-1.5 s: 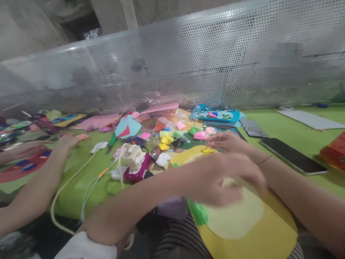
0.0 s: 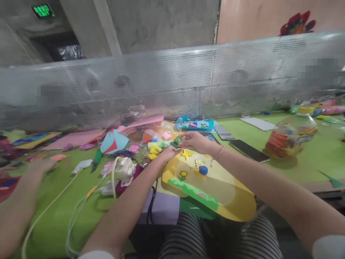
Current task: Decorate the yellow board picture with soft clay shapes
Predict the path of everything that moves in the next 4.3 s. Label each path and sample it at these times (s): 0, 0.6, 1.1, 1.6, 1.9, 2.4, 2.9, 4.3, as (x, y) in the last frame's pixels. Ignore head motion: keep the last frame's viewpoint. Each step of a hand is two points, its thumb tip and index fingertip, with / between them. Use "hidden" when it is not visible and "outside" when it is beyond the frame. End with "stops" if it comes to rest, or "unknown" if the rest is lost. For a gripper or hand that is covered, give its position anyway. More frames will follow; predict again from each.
yellow picture board: (205, 181) (200, 171) stops
left hand: (184, 151)/(179, 154) (178, 147)/(179, 148) (184, 150)/(180, 154) (181, 150)/(180, 151) (181, 149)/(180, 150) (182, 149)/(180, 150) (180, 148)/(179, 151) (183, 149)/(180, 151)
right hand: (180, 144)/(178, 138) (184, 141)/(187, 136) (186, 146)/(185, 141) (184, 147)/(185, 145) (185, 144)/(184, 143) (185, 147)/(185, 145) (185, 144)/(189, 152) (184, 151)/(181, 152)

